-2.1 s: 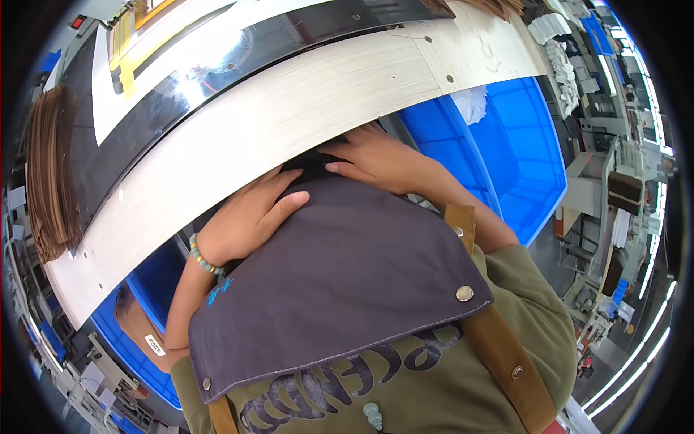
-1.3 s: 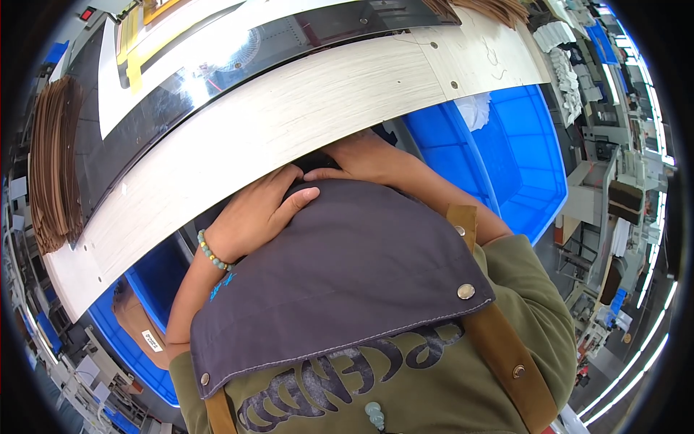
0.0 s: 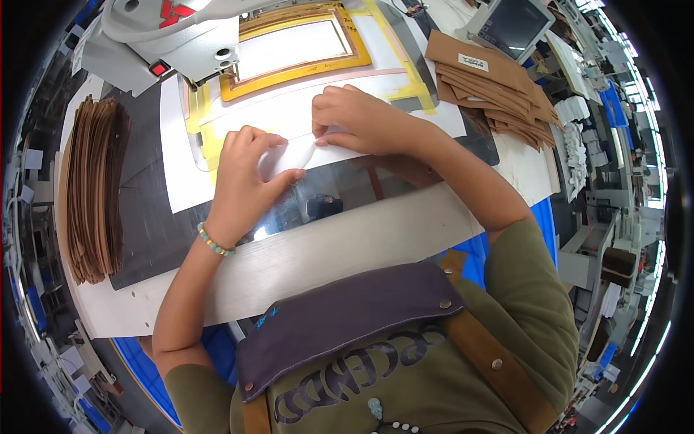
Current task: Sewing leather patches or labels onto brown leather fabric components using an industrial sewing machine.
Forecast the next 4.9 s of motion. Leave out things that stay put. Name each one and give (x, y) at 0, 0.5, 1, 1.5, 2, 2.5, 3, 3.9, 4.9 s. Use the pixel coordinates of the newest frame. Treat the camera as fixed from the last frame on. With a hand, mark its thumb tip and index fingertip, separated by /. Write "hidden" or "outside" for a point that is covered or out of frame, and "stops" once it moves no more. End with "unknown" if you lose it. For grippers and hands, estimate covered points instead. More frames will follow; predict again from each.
white tape backing strip: (305, 154) (302, 151) (356, 82) (293, 113) (325, 118) stops
left hand: (293, 170)/(280, 147) (275, 142)/(279, 134) (232, 134)/(221, 112) (230, 142)/(234, 113) (221, 164)/(229, 131) (246, 135)/(226, 103) (239, 134)/(223, 106) unknown
right hand: (324, 148)/(321, 138) (300, 130)/(291, 124) (302, 53)/(294, 57) (283, 66)/(275, 68) (268, 78)/(261, 79) (268, 78)/(261, 76) (331, 47)/(332, 49) (342, 56)/(333, 51) (352, 62)/(356, 57)

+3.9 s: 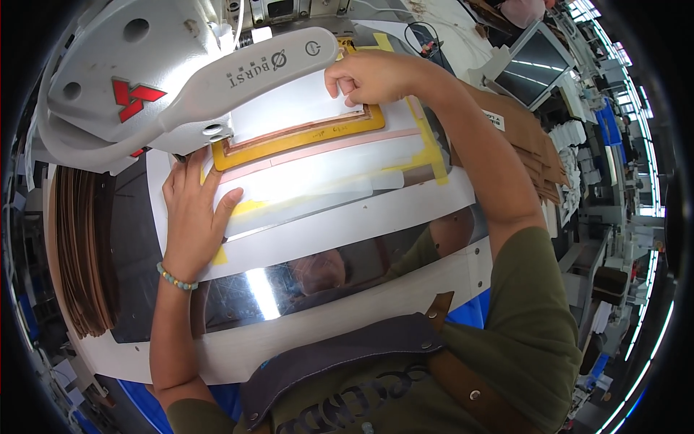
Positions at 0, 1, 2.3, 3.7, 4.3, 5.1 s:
large brown fabric panel: hidden hidden hidden (34, 172) (157, 202) (204, 166)
right hand: (349, 103)/(339, 96) (360, 110)/(364, 104) (266, 117)/(260, 127) (354, 111)/(339, 112) (253, 218)/(238, 212) (313, 174)/(307, 170)

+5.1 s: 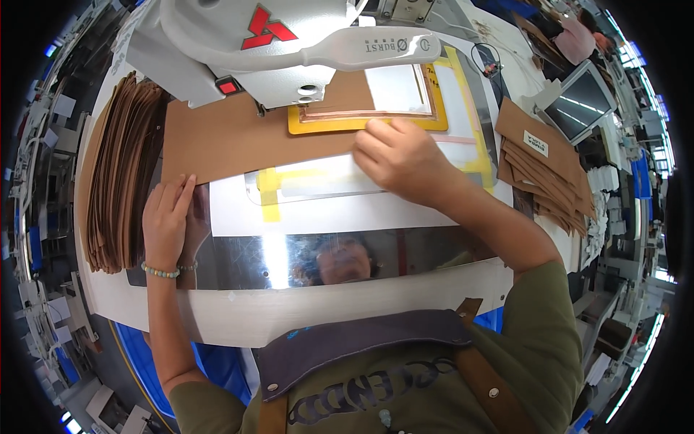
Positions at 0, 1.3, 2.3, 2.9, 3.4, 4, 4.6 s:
large brown fabric panel: (266, 132) (365, 93) (392, 89) (482, 109) stops
brown patch with white label: (537, 143) (537, 143) (537, 143) (535, 141) (520, 112) (354, 92) (352, 91)
left hand: (182, 199)/(188, 174) (263, 168)/(256, 129) (245, 171)/(254, 138) (245, 168)/(250, 133) (230, 166)/(238, 131) (267, 119)/(269, 109) (235, 105)/(244, 95)
right hand: (374, 160)/(371, 155) (458, 160)/(459, 128) (451, 163)/(452, 133) (520, 138)/(523, 119) (529, 109)/(532, 111) (359, 82)/(350, 80) (332, 116)/(310, 114)

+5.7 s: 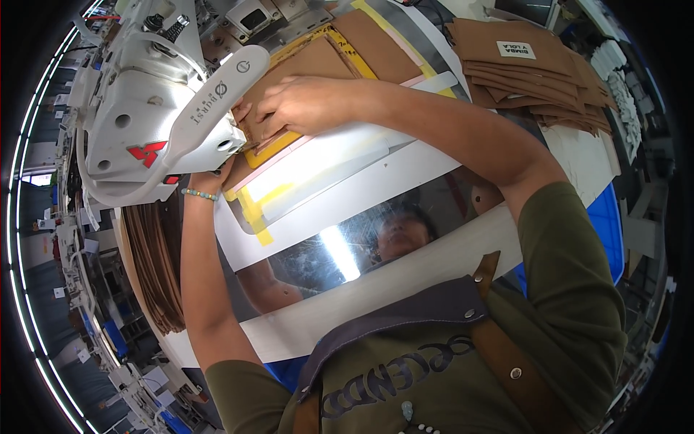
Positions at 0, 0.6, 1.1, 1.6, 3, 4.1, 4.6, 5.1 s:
brown patch with white label: (301, 87) (299, 86) (309, 131) (320, 148) (311, 153) (308, 154) (303, 156) (302, 156)
left hand: (239, 127)/(246, 104) (235, 134)/(238, 114) (220, 157)/(219, 146) (231, 188)/(237, 176) (284, 184)/(270, 153) (291, 181)/(274, 153) (290, 176)/(273, 152) (286, 169)/(272, 151)
right hand: (288, 129)/(268, 138) (281, 129)/(269, 137) (282, 129)/(266, 135) (293, 154)/(276, 155) (287, 148)/(269, 140) (386, 111)/(364, 94) (380, 109)/(371, 97) (377, 111)/(359, 98)

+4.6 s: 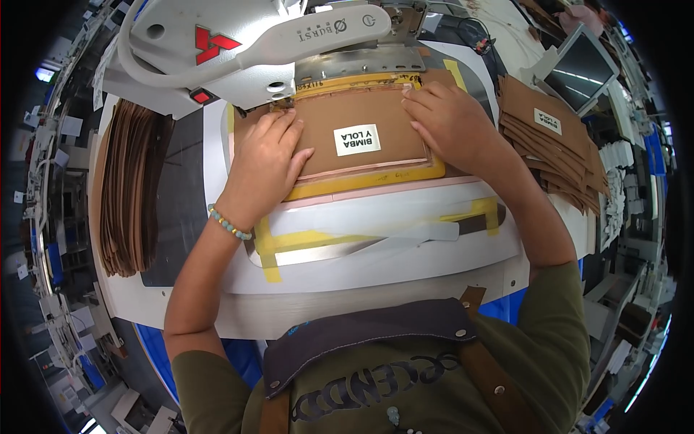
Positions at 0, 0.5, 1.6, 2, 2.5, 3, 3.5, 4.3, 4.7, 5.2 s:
brown patch with white label: (354, 132) (352, 133) (236, 157) stops
left hand: (306, 151)/(299, 121) (305, 143)/(299, 120) (311, 152)/(314, 125) (293, 147)/(299, 122) (265, 174)/(276, 150) (279, 196)/(290, 161) (282, 210)/(298, 171) (281, 190)/(295, 154) (282, 160)/(290, 129) (280, 129)/(282, 104)
right hand: (415, 123)/(412, 110) (411, 124)/(400, 106) (347, 136)/(333, 121) (393, 137)/(378, 121) (340, 139)/(318, 127) (336, 145)/(306, 134) (336, 162)/(316, 155) (376, 131)/(352, 121) (383, 114)/(366, 107) (381, 113)/(367, 104)

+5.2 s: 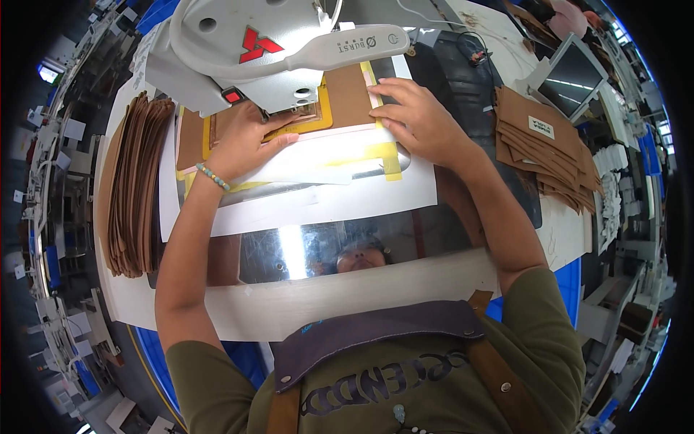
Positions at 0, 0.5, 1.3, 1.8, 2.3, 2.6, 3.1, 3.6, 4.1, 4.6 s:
large brown fabric panel: (276, 109) (276, 109) (276, 109) (366, 98) (238, 142) (130, 248) (198, 367) (194, 362) (192, 358) (185, 350)
brown patch with white label: (266, 112) (266, 112) (266, 112) (363, 91) (233, 138) (125, 260) (196, 373) (193, 367) (193, 361) (185, 353)
left hand: (293, 137)/(295, 113) (188, 138)/(190, 121) (218, 133)/(217, 111) (259, 115)/(251, 122) (129, 178)/(130, 155) (90, 329)/(80, 317) (218, 415)/(209, 409) (199, 381)/(186, 377) (216, 370)/(202, 362) (202, 350)/(174, 347)
right hand: (389, 123)/(376, 115) (387, 125)/(375, 118) (360, 191)/(340, 177) (394, 144)/(382, 131) (395, 182)/(384, 151) (388, 221)/(373, 166) (462, 158)/(455, 120) (464, 162)/(457, 123) (461, 166)/(455, 126) (458, 166)/(455, 127)

